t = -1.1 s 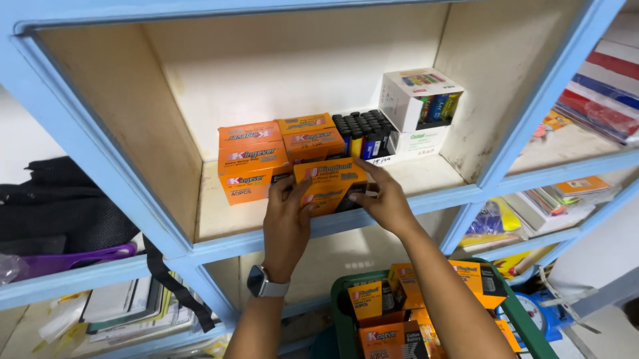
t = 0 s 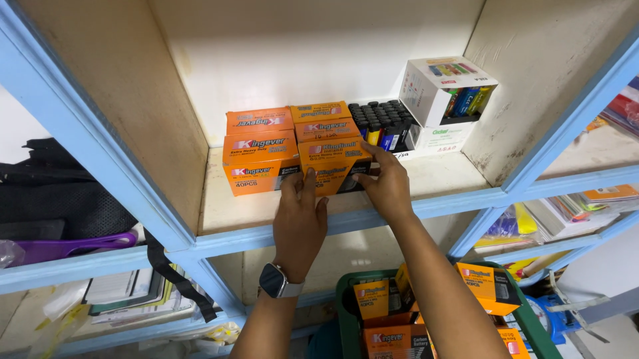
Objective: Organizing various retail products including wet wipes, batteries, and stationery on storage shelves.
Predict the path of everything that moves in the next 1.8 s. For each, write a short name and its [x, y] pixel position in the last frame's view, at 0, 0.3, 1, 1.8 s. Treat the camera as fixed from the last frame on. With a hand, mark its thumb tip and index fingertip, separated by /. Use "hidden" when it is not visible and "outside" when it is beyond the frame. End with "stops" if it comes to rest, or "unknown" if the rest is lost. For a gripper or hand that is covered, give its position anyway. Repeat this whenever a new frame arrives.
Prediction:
left hand: [324, 199]/[311, 170] [315, 197]/[304, 168] [275, 182]/[227, 148] [275, 182]/[276, 157]
right hand: [354, 179]/[363, 142] [351, 180]/[365, 140] [346, 194]/[363, 137] [343, 189]/[361, 141]

